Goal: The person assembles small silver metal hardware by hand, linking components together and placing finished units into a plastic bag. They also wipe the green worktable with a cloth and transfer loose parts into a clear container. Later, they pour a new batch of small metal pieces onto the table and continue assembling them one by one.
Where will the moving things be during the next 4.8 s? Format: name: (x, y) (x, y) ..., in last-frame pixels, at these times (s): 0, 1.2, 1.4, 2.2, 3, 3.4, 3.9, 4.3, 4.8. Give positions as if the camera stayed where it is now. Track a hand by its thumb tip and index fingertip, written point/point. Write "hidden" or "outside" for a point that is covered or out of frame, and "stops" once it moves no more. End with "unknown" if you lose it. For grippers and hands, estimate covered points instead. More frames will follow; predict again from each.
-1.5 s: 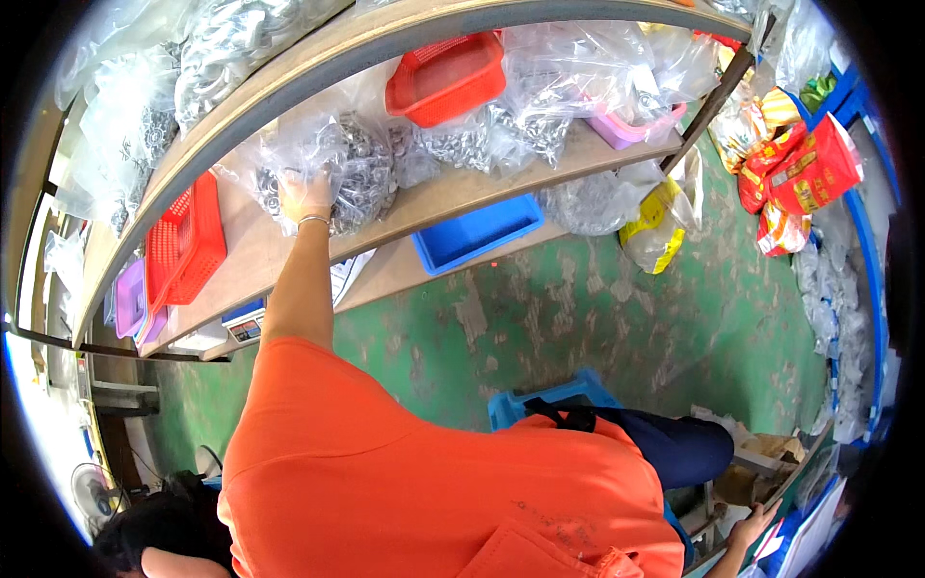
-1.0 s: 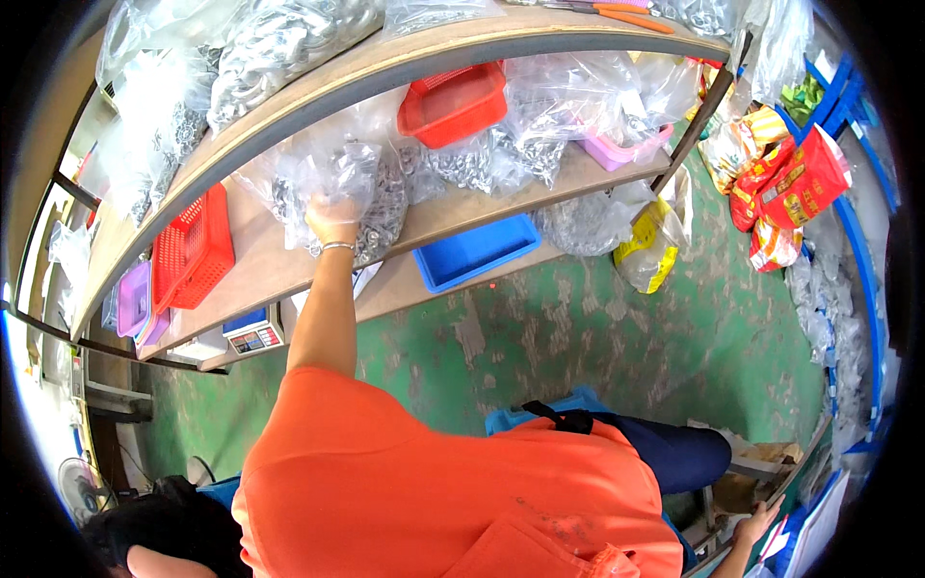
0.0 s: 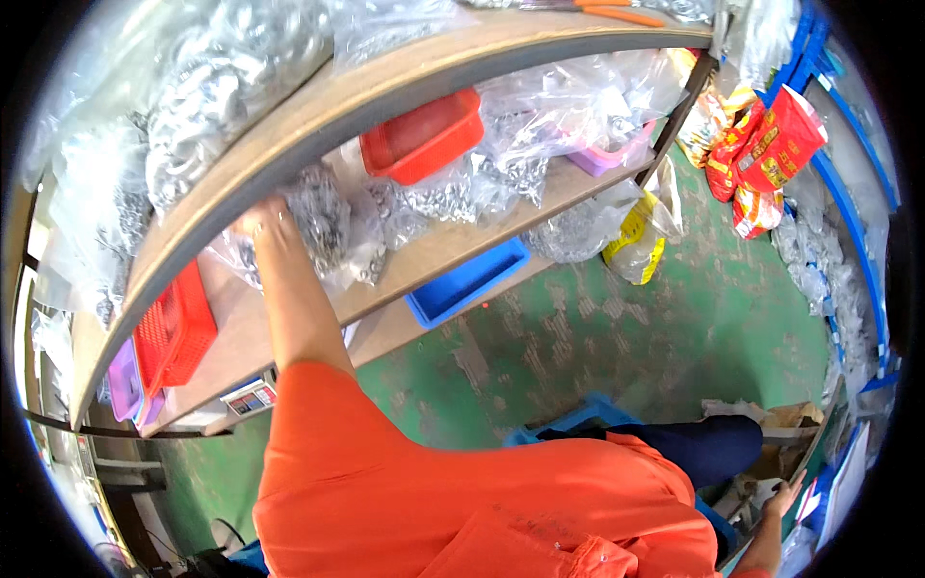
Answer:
large clear bag of metal hardware: (301, 228) (301, 208) hidden hidden hidden hidden hidden hidden hidden
left hand: (225, 184)/(229, 167) (302, 195)/(277, 206) (355, 168)/(331, 165) (687, 370)/(686, 360) outside unknown
right hand: (782, 491)/(781, 486) (773, 499)/(777, 489) (766, 498)/(774, 482) outside outside outside outside outside outside

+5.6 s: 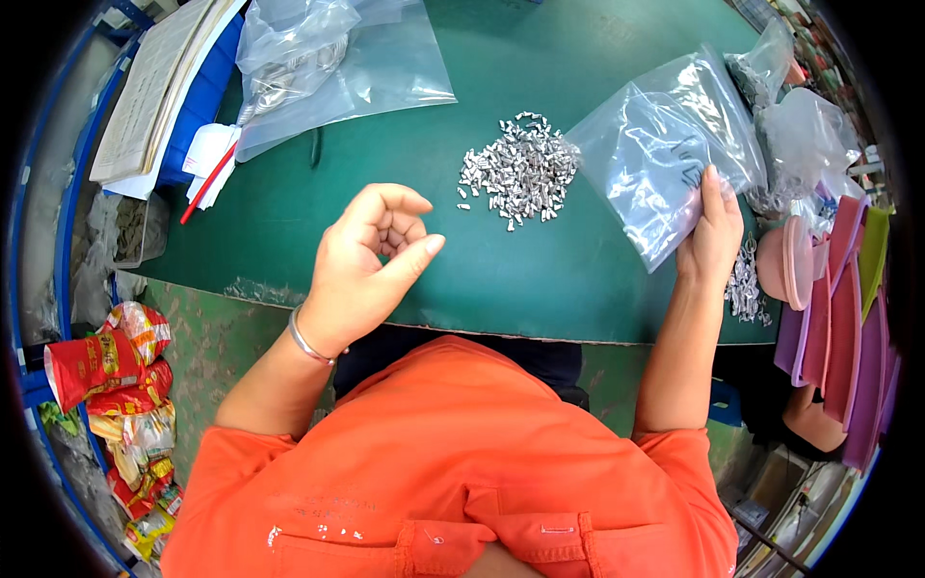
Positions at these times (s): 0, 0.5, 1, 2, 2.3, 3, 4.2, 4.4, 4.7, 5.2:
small clear zip bag: (665, 152) (648, 155) (582, 163) (550, 97) (564, 107) (515, 153) (349, 317) stops
left hand: (432, 242)/(420, 209) (464, 247)/(456, 176) (523, 221)/(515, 160) (477, 160)/(468, 145) (502, 194)/(496, 173) (455, 139)/(432, 82) (407, 260)/(405, 246) (411, 278)/(396, 265) (468, 267)/(461, 262) (502, 254)/(507, 245)
right hand: (710, 165)/(702, 169) (686, 154)/(686, 140) (629, 168)/(646, 144) (596, 195)/(596, 186) (635, 186)/(632, 174) (643, 170)/(658, 119) (561, 242)/(541, 221) (582, 250)/(576, 232) (553, 252)/(553, 241) (551, 259)/(557, 254)

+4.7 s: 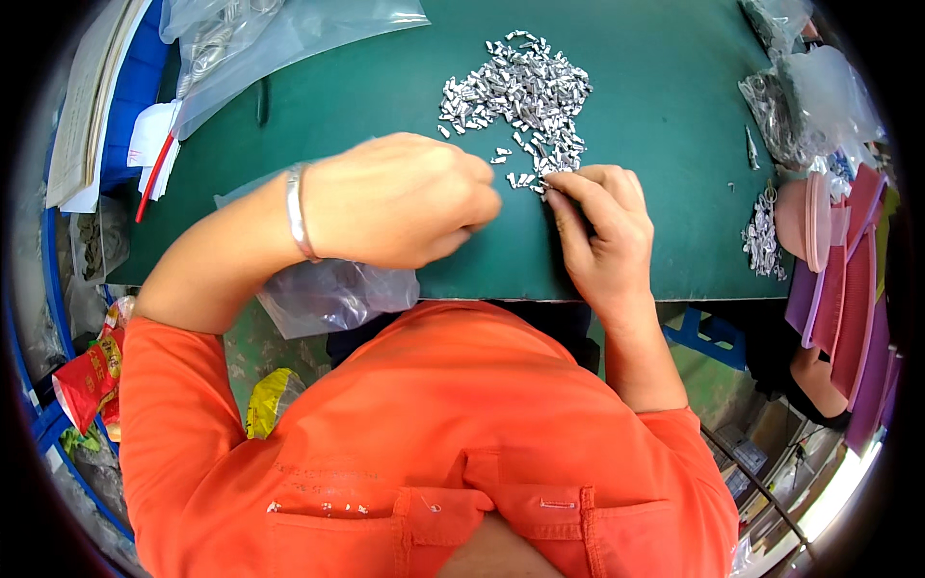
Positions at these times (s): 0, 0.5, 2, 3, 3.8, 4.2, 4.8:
small silver metal clasp: hidden (551, 200) (524, 218) (522, 222) (516, 248) (510, 237) (522, 230)
left hand: (459, 223)/(450, 218) (500, 203)/(506, 193) (505, 219)/(511, 210) (504, 221)/(509, 212) (502, 243)/(508, 231) (497, 231)/(502, 222) (499, 231)/(508, 219)
right hand: (562, 197)/(562, 184) (561, 206)/(568, 201) (534, 224)/(563, 226) (532, 227)/(558, 223) (534, 246)/(538, 245) (550, 206)/(551, 194) (532, 232)/(556, 238)

